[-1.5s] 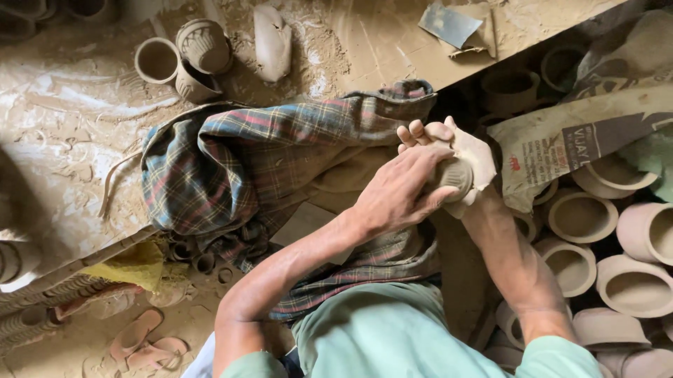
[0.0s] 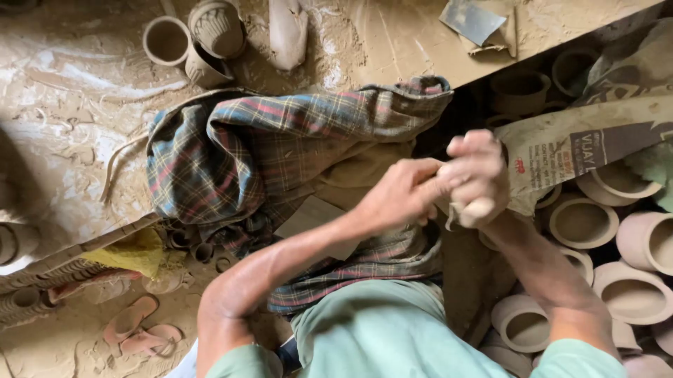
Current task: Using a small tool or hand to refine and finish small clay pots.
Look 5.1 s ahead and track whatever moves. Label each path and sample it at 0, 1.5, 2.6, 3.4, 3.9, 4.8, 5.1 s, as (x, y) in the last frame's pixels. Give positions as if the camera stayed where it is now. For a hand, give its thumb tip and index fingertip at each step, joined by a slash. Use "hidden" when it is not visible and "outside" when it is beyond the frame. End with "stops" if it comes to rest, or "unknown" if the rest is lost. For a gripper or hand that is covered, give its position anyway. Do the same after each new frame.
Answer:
small ribbed clay cup: hidden (443, 165) (456, 172) (449, 170) (437, 169) (437, 174) (423, 167)
worn clay-coated sandpaper piece: (463, 207) (474, 167) (475, 161) (472, 162) (457, 167) (460, 168) (444, 161)
left hand: (456, 179)/(453, 182) (441, 191)/(436, 142) (435, 205)/(464, 175) (439, 201)/(449, 158) (436, 183)/(431, 163) (438, 185)/(426, 163) (424, 177)/(414, 161)
right hand: (465, 189)/(468, 156) (489, 142)/(448, 115) (487, 170)/(460, 135) (487, 168)/(465, 131) (469, 172)/(452, 133) (471, 173)/(451, 136) (457, 164)/(438, 126)

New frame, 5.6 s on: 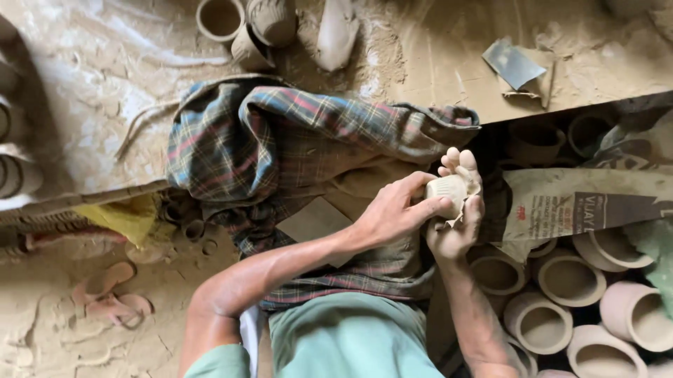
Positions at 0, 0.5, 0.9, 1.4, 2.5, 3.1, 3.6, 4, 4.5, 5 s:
small ribbed clay cup: (446, 194) (442, 196) (445, 194) (453, 194) (455, 193) (464, 202) (455, 204) (460, 203) (465, 204) (469, 216)
worn clay-coated sandpaper piece: (469, 190) (466, 191) (468, 189) (476, 184) (479, 186) (486, 191) (468, 202) (475, 218) (477, 209) (481, 231)
left hand: (445, 204)/(435, 184) (443, 206)/(432, 187) (445, 203)/(435, 184) (448, 211)/(448, 178) (454, 203)/(456, 179) (445, 228)/(461, 192) (422, 224)/(458, 210) (458, 214)/(455, 188) (439, 222)/(465, 202) (456, 234)/(459, 194)
right hand: (479, 198)/(467, 156) (477, 200)/(464, 158) (478, 198)/(466, 156) (488, 194)/(474, 150) (494, 192)/(476, 153) (500, 192)/(479, 158) (488, 203)/(463, 170) (503, 205)/(486, 166) (492, 211)/(477, 171) (499, 224)/(490, 178)

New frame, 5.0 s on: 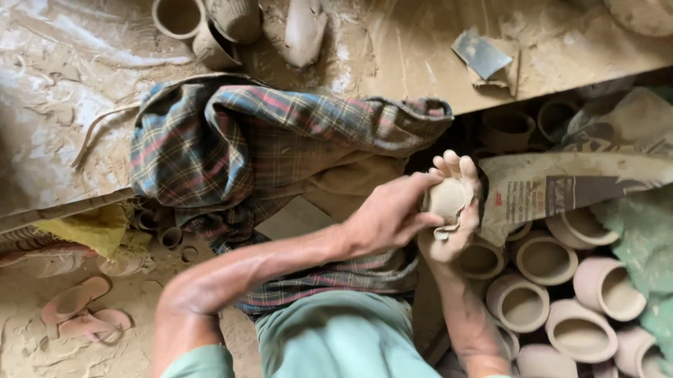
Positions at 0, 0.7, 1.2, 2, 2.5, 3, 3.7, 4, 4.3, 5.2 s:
small ribbed clay cup: (446, 197) (445, 201) (445, 191) (444, 196) (443, 194) (446, 186) (450, 190) (448, 192) (445, 182) (409, 183)
worn clay-coated sandpaper piece: (459, 211) (452, 218) (466, 198) (458, 212) (438, 219) (458, 186) (458, 186) (460, 199) (455, 179) (483, 203)
left hand: (435, 216)/(434, 176) (441, 204)/(445, 191) (429, 210)/(438, 177) (430, 211)/(428, 175) (435, 212)/(442, 180) (410, 217)/(453, 204) (420, 215)/(453, 200) (442, 206)/(450, 176) (421, 204)/(449, 186) (395, 164)/(420, 190)
right hand: (475, 203)/(464, 158) (457, 210)/(465, 171) (467, 192)/(461, 159) (472, 195)/(454, 160) (471, 200)/(451, 167) (472, 179)/(449, 153) (476, 180)/(449, 152) (468, 196)/(461, 159) (478, 175)/(451, 147) (493, 207)/(492, 173)

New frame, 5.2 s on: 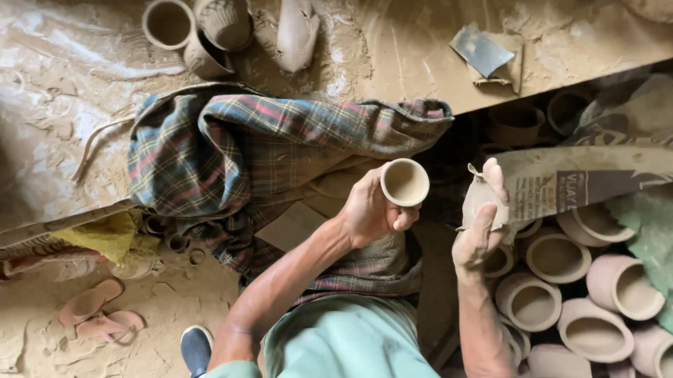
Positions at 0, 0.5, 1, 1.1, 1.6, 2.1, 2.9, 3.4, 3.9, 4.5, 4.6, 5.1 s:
small ribbed clay cup: (404, 183) (416, 184) (402, 195) (402, 196) (399, 191) (407, 182) (409, 171) (414, 167) (397, 161) (394, 170) hidden hidden
worn clay-coated sandpaper piece: (482, 202) (466, 195) (463, 201) (470, 206) (425, 209) (429, 210) (417, 198) (422, 203) (406, 197) (407, 208) (410, 201) (409, 194)
left hand: (389, 163)/(416, 190) (420, 190)/(412, 160) (381, 167)/(415, 201) (381, 168)/(415, 201) (393, 171)/(415, 182) (408, 185)/(414, 164) (402, 148)/(414, 163) (414, 152)/(411, 152) (385, 133)/(400, 142) (394, 165)/(397, 154) (401, 189)/(404, 162) (406, 171)/(411, 155)
right hand: (491, 206)/(491, 169) (490, 190)/(472, 161) (487, 202)/(478, 169) (483, 213)/(478, 179) (402, 215)/(403, 194) (430, 202)/(416, 196) (415, 204)/(410, 200) (417, 199)/(412, 198) (406, 194)/(395, 190) (426, 179)/(407, 178) (433, 170)/(409, 173) (425, 169)/(408, 186)

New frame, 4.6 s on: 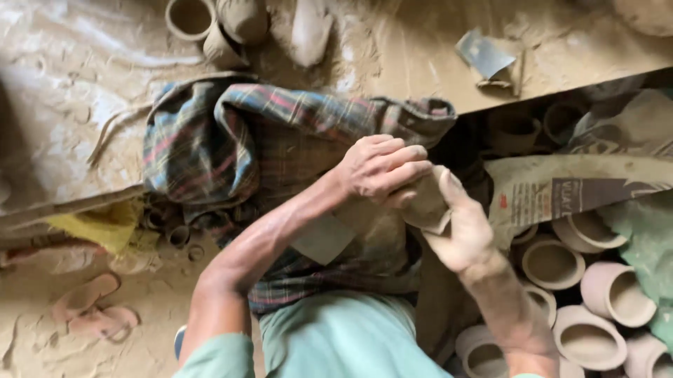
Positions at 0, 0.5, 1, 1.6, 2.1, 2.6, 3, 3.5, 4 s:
worn clay-coated sandpaper piece: (427, 204) (426, 198) (435, 206) (431, 205) (436, 208) (429, 207) (431, 219) (452, 179) (436, 200)
left hand: (422, 189)/(426, 164) (428, 173)/(433, 159) (436, 173)/(440, 159) (430, 172)/(440, 156) (430, 176)/(438, 158) (433, 169)/(439, 155) (425, 174)/(433, 158) (418, 139)/(432, 162) (445, 155)/(445, 124)
right hand: (452, 175)/(428, 177) (443, 175)/(426, 190) (437, 197)/(428, 194) (452, 181)/(429, 185) (456, 181)/(436, 179) (442, 188)/(433, 198) (456, 188)/(443, 199) (413, 203)/(412, 193) (463, 168)/(441, 157)

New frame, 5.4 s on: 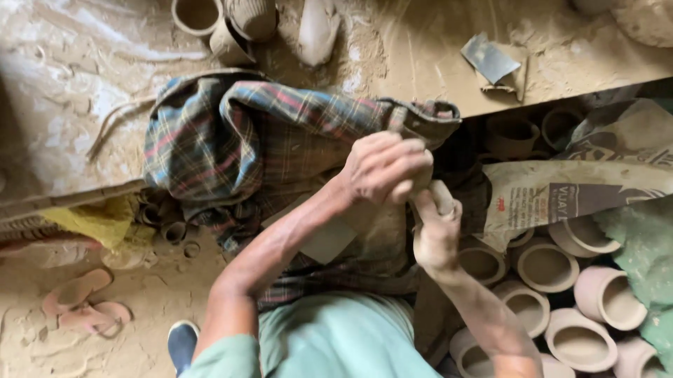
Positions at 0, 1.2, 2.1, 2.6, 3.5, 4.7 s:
small ribbed clay cup: hidden (425, 180) (428, 165) (420, 158) (390, 185) (411, 187)
worn clay-coated sandpaper piece: (437, 200) (439, 206) (431, 204) (423, 199) (476, 201) (424, 221)
left hand: (416, 186)/(425, 159) (417, 153)/(426, 153) (424, 135)/(431, 152) (421, 138)/(426, 147) (379, 147)/(405, 175) (412, 175)/(419, 174)
right hand: (423, 192)/(406, 197) (426, 200)/(409, 193) (415, 204)/(410, 189) (429, 192)/(414, 186) (483, 207)/(475, 183) (407, 207)/(406, 200)

